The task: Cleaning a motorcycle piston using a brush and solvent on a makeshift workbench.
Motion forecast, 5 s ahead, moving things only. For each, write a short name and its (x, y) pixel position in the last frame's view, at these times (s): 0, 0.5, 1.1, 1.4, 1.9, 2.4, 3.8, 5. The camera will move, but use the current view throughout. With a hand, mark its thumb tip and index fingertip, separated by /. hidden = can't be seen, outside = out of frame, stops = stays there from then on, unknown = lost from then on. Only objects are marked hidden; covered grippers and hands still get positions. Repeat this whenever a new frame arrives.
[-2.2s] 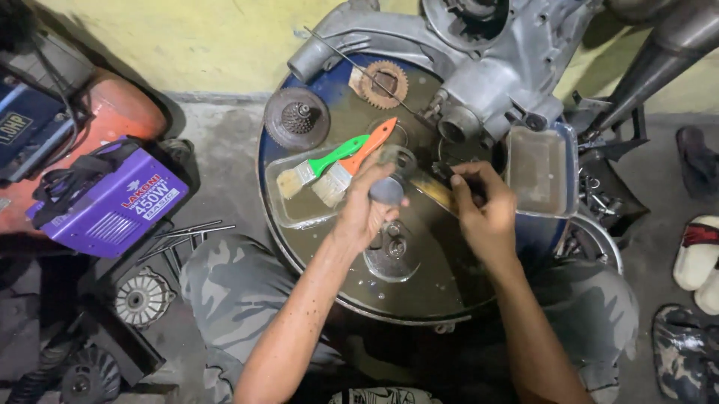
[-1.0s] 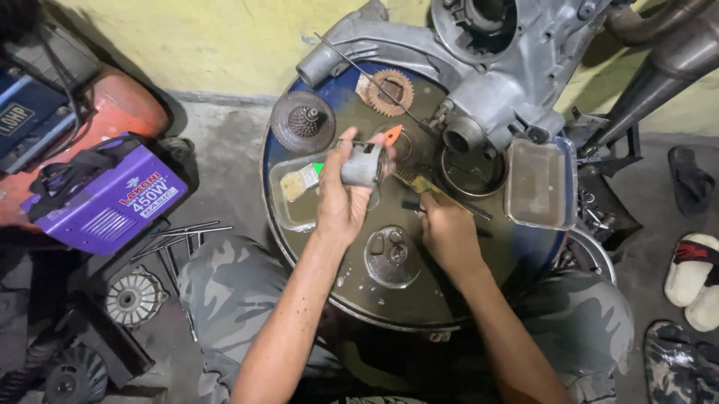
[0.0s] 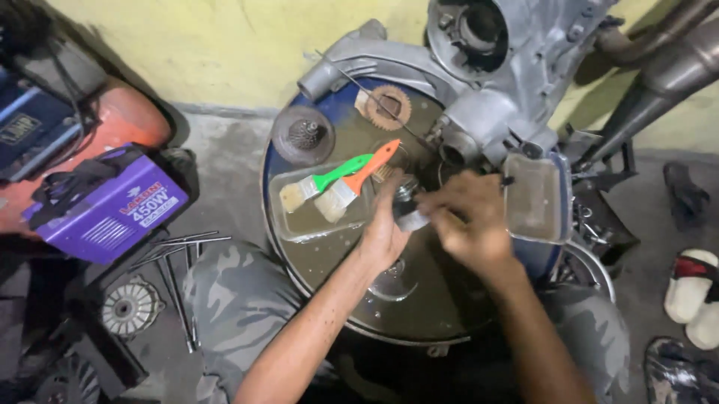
silver metal piston: (409, 209) (409, 210) (420, 208) (419, 217) (415, 220) (412, 218) (452, 258) (431, 228)
small black wire brush: (466, 192) (473, 196) (484, 192) (478, 202) (478, 197) (479, 193) (518, 224) (484, 202)
left hand: (397, 172)/(408, 179) (397, 168)/(417, 187) (409, 176)/(419, 185) (414, 181)/(423, 195) (404, 189)/(409, 196) (406, 185)/(415, 193) (468, 287)/(476, 244) (443, 220)/(441, 223)
right hand: (430, 207)/(420, 212) (443, 198)/(435, 210) (457, 195)/(449, 205) (454, 200)/(443, 207) (445, 201)/(452, 209) (451, 197)/(453, 202) (488, 236)/(487, 214) (456, 206)/(461, 210)

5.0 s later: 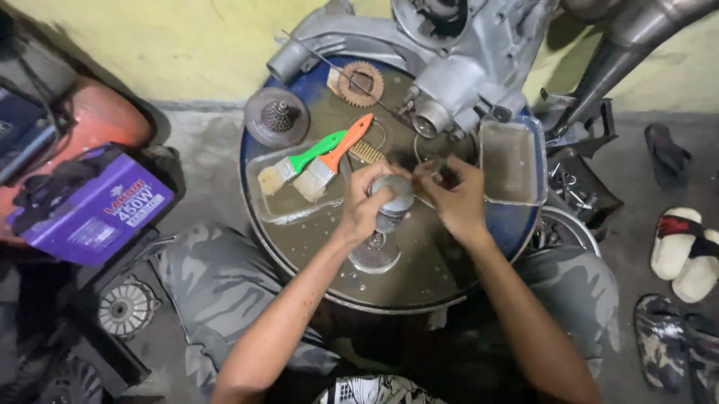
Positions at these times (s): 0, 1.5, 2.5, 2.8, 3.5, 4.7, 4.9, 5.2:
silver metal piston: (390, 201) (349, 163) (375, 187) (382, 186) (361, 189) (401, 184) stops
small black wire brush: (440, 172) (399, 191) (385, 184) stops
left hand: (400, 192)/(400, 196) (309, 146)/(366, 149) (394, 167)/(386, 158) (360, 144)/(384, 156) (359, 156)/(374, 146) (411, 216)/(399, 154) (412, 204)/(392, 152) (392, 184)/(393, 155)
right hand: (416, 179)/(422, 182) (395, 204)/(393, 196) (511, 144)/(512, 149) (500, 142)/(504, 153) (358, 184)/(346, 154) (425, 158)/(386, 176) (423, 144)/(388, 168) (377, 192)/(385, 188)

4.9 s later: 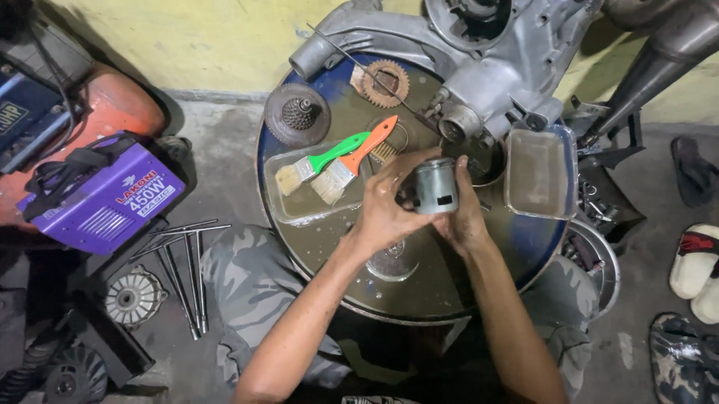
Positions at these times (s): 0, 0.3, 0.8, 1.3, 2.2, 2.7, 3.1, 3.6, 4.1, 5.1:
silver metal piston: (436, 186) (436, 186) (445, 195) (438, 192) (424, 173) (415, 192) (423, 199) (427, 205) (422, 203) (422, 179)
left hand: (455, 212)/(436, 154) (432, 187)/(437, 157) (445, 209)/(439, 160) (430, 182)/(436, 159) (443, 181)/(424, 141) (438, 190)/(429, 162) (440, 217)/(439, 171) (427, 237)/(439, 179) (437, 222)/(436, 182) (437, 200)/(433, 156)
right hand: (466, 147)/(423, 168) (410, 194)/(419, 190) (473, 167)/(434, 170) (480, 155)/(428, 169) (452, 159)/(436, 167) (418, 192)/(426, 168) (405, 200)/(425, 181) (436, 187)/(443, 191) (432, 195)/(439, 192) (436, 224)/(450, 170)

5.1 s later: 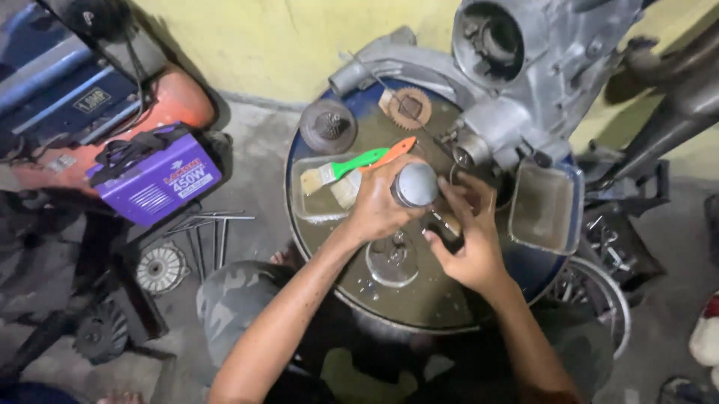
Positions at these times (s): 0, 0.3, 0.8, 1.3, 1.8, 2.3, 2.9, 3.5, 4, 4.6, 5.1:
silver metal piston: (416, 187) (415, 186) (412, 180) (414, 183) (412, 189) (411, 190) (413, 190) (416, 193) (415, 192) (375, 151) (394, 164)
small black wire brush: hidden hidden hidden hidden hidden hidden hidden hidden hidden (480, 199) (425, 219)
left hand: (427, 209)/(427, 169) (422, 197)/(430, 167) (423, 187)/(426, 161) (429, 197)/(433, 163) (428, 188)/(427, 168) (419, 183)/(417, 171) (416, 179)/(417, 176) (417, 191)/(417, 178) (417, 203)/(422, 176) (393, 135)/(388, 129) (387, 148)/(399, 138)
right hand: (424, 231)/(439, 181) (423, 220)/(421, 175) (417, 217)/(398, 182) (408, 211)/(402, 179) (414, 209)/(412, 191) (417, 215)/(409, 194) (418, 221)/(409, 195) (413, 227)/(410, 197) (412, 233)/(410, 195) (466, 194)/(471, 192) (422, 240)/(424, 222)

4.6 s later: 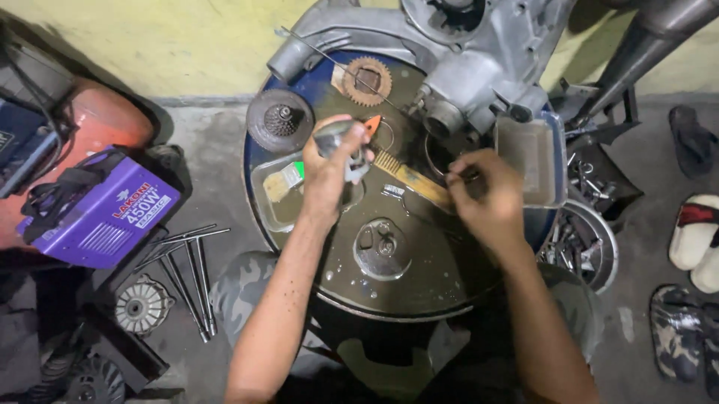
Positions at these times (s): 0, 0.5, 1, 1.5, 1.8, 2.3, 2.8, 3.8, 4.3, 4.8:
silver metal piston: (340, 148) (365, 156) (363, 158) (382, 181) (388, 184) (387, 182) (386, 185) (393, 167) (398, 170) (398, 173)
small black wire brush: (466, 176) (410, 203) (446, 183) (441, 169) (440, 173) (441, 176) (446, 169) (436, 172) (439, 171) (452, 165)
left hand: (357, 126)/(350, 118) (354, 141)/(364, 124) (373, 155)/(362, 126) (372, 155)/(389, 151) (377, 151)/(386, 156) (374, 146)/(388, 153) (370, 152)/(393, 149) (421, 178)/(382, 124) (427, 190)/(403, 140) (424, 189)/(400, 143)
right hand: (451, 174)/(456, 172) (412, 227)/(410, 207) (433, 176)/(436, 174) (423, 171)/(426, 171) (420, 174)/(424, 178) (418, 177)/(420, 180) (429, 172)/(431, 175) (442, 164)/(437, 173) (447, 165)/(441, 176) (439, 181)/(430, 173)

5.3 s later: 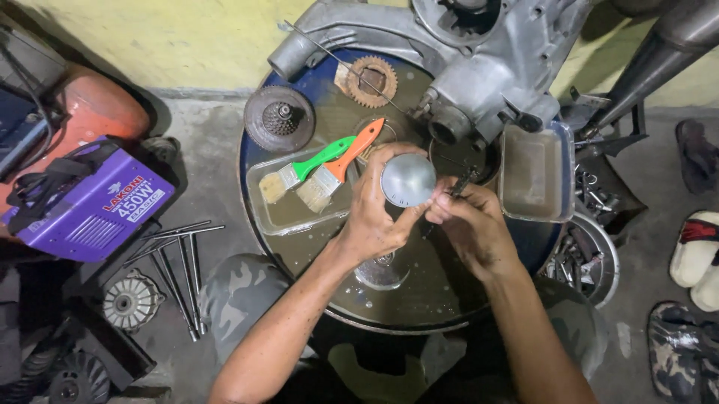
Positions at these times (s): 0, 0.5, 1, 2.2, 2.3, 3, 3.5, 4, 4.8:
silver metal piston: (408, 183) (402, 169) (392, 182) (399, 194) (397, 193) (400, 192) (409, 197) stops
small black wire brush: (458, 189) (462, 175) (455, 174) (448, 182) (447, 178) (445, 178) (446, 178) (448, 177) (452, 187)
left hand: (432, 196)/(411, 150) (431, 185)/(402, 131) (386, 166)/(395, 141) (398, 186)/(414, 160) (396, 186)/(410, 159) (404, 180)/(405, 147) (416, 193)/(414, 155) (400, 188)/(401, 144) (392, 182)/(407, 148)
right hand: (441, 196)/(436, 200) (448, 189)/(443, 176) (449, 175)/(448, 163) (437, 186)/(432, 180) (434, 182)/(432, 175) (435, 181)/(436, 169) (422, 189)/(422, 182) (432, 181)/(430, 167) (436, 181)/(421, 172)

